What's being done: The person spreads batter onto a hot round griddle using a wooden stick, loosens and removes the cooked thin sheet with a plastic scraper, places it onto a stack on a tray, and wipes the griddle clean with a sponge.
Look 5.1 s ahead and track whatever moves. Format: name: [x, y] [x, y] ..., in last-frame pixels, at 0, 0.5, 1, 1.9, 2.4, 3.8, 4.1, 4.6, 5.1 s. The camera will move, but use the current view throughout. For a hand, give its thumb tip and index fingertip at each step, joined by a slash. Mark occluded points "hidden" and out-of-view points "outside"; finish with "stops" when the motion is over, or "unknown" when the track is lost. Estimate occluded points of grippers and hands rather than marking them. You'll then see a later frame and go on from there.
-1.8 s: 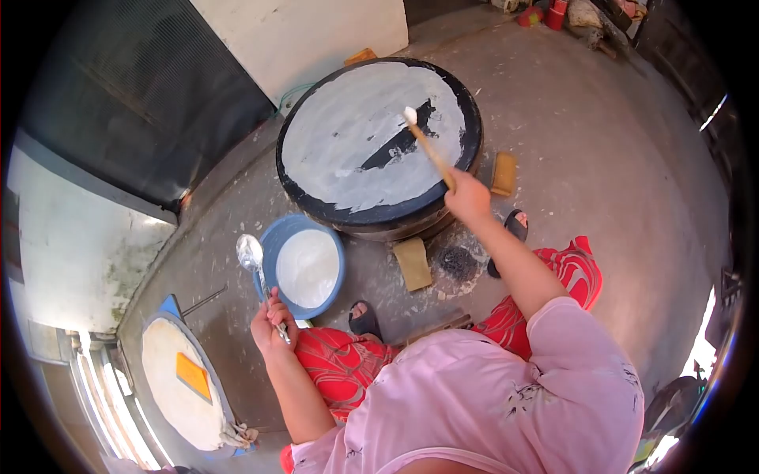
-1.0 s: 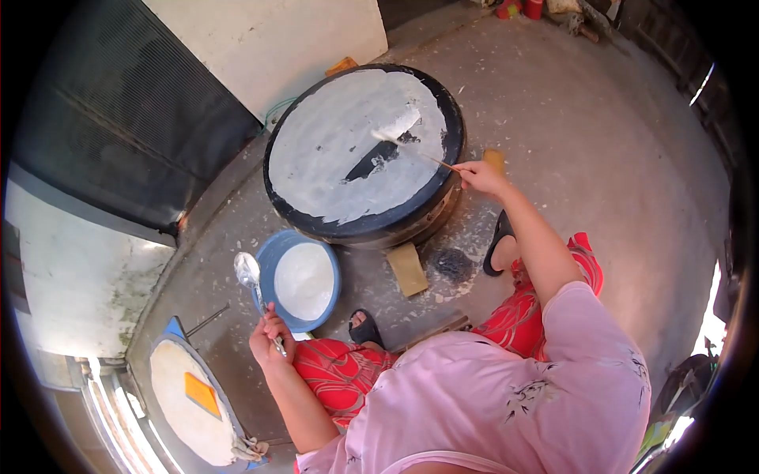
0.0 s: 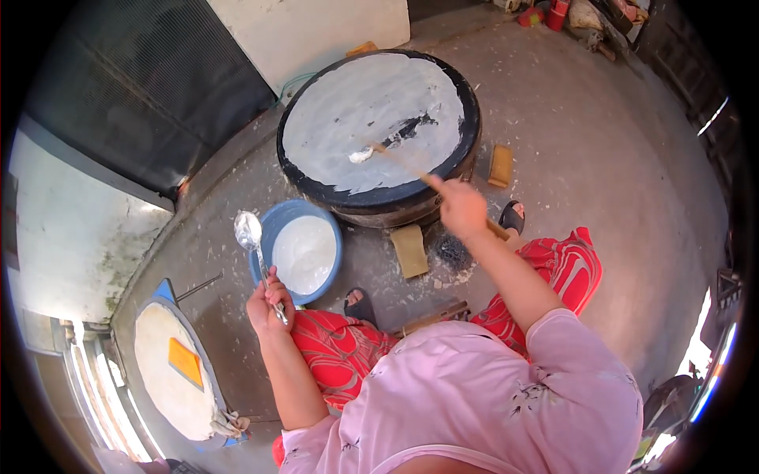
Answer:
wooden spreading stick: [427, 179] [428, 181] [465, 152] [419, 197] [369, 210] [389, 218] [405, 188] [383, 168] [384, 151]
metal ladle: [259, 261] [262, 257] [263, 254] [261, 257] [252, 267] [249, 262] [237, 269] [281, 293] [291, 292]
left hand: [261, 280]/[271, 269] [262, 277]/[273, 265] [263, 277]/[273, 266] [262, 280]/[274, 267] [255, 289]/[264, 277] [252, 287]/[263, 273] [239, 295]/[248, 281] [279, 315]/[290, 309] [290, 311]/[299, 308]
right hand: [446, 198]/[435, 181] [453, 212]/[442, 192] [484, 181]/[482, 170] [443, 217]/[437, 208] [391, 232]/[374, 245] [413, 244]/[401, 222] [419, 222]/[417, 184] [401, 177]/[396, 169] [407, 171]/[397, 158]

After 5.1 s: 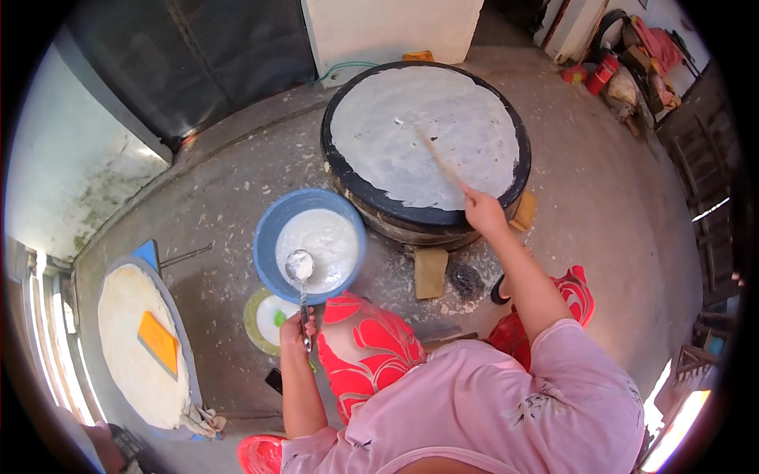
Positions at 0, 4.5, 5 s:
wooden spreading stick: [451, 173] [522, 190] [513, 164]
metal ladle: [304, 292] [317, 272] [317, 272]
right hand: [468, 199]/[461, 184] [528, 204]/[522, 193] [518, 177]/[513, 169]

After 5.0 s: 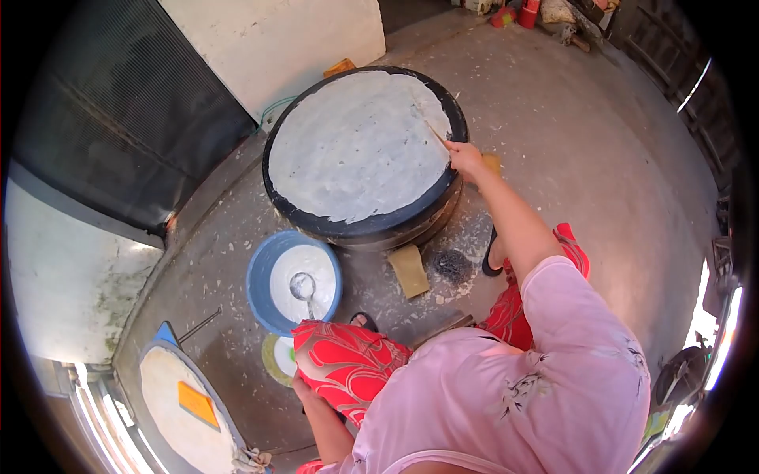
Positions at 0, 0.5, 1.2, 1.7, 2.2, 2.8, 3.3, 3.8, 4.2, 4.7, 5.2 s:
wooden spreading stick: [442, 140] [467, 150] [457, 162] [443, 167] [457, 154] [372, 183] [295, 327] [303, 337] [296, 332] [295, 333] [298, 286]
green spatula: [291, 354] [291, 354] [291, 354] [291, 354] [291, 354] [291, 354] [289, 368] [285, 369] [296, 366] [286, 377] [287, 363]
right hand: [451, 151]/[445, 144] [478, 165]/[470, 155] [475, 181]/[464, 171] [460, 181]/[451, 169] [470, 178]/[467, 160] [402, 234]/[391, 188] [300, 315]/[297, 318] [310, 327]/[305, 326] [307, 321]/[296, 329] [309, 324]/[298, 328] [330, 289]/[318, 281]

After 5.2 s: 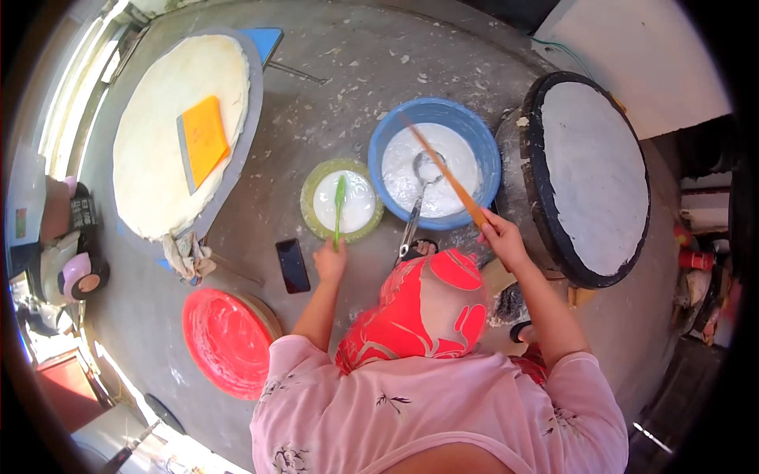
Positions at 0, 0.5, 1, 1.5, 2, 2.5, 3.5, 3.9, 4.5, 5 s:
off-white cloth rag: [189, 256] [189, 256] [188, 252] [470, 453] outside hidden hidden outside [385, 382] [177, 260]
left hand: [341, 244]/[331, 240] [203, 249]/[174, 263] [176, 257]/[170, 259] outside unknown
right hand: [482, 228]/[480, 208] [478, 254]/[481, 236] [500, 278]/[498, 265] [545, 422]/[609, 345] [618, 473]/outside unknown

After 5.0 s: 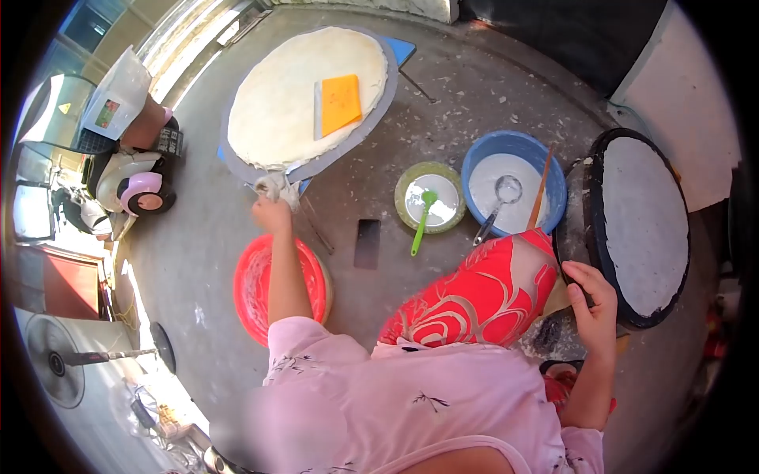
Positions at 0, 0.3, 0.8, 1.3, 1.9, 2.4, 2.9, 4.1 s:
yellow plastic scraper: [338, 104] [338, 104] [346, 85] [595, 251] [679, 310] [698, 235] [633, 122] [664, 321]
left hand: [277, 202]/[261, 194] [308, 165]/[290, 152] [346, 102]/[342, 106] [580, 237]/[604, 232] [553, 236]/[551, 212] [582, 214]/[574, 198] [578, 207]/[566, 192] [575, 268]/[578, 249]
right hand: [573, 289]/[568, 270] [573, 282]/[569, 267] [581, 286]/[580, 272] [596, 273]/[607, 258] [678, 316]/[688, 322] [701, 244]/[709, 241] [645, 128]/[642, 110] [664, 324]/[667, 329]

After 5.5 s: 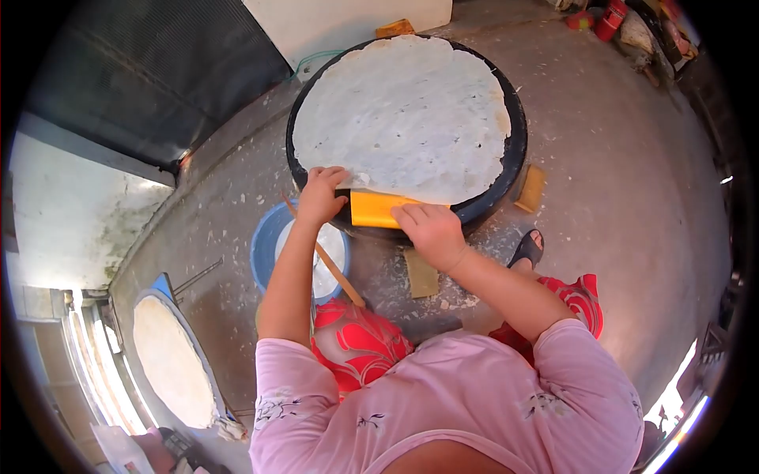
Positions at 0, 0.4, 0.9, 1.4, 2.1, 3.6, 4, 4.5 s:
yellow plastic scraper: [385, 210] [365, 198] [359, 190] [404, 253] [446, 261] [223, 330] [286, 250] [176, 332]
thin round pancake sheet: [402, 118] [402, 116] [409, 100] [393, 112] [391, 147] [162, 385] stops
left hand: [339, 194]/[346, 177] [349, 150]/[351, 148] [352, 102]/[353, 99] [335, 165]/[339, 156] [295, 184]/[292, 184] [198, 419]/[193, 415] [203, 420]/[201, 415] [197, 358]/[200, 357]
right hand: [409, 226]/[403, 211] [377, 221]/[374, 209] [368, 206]/[367, 202] [443, 259]/[430, 244] [480, 242]/[468, 231] [189, 305]/[168, 290] [263, 221]/[276, 220] [192, 340]/[194, 323]

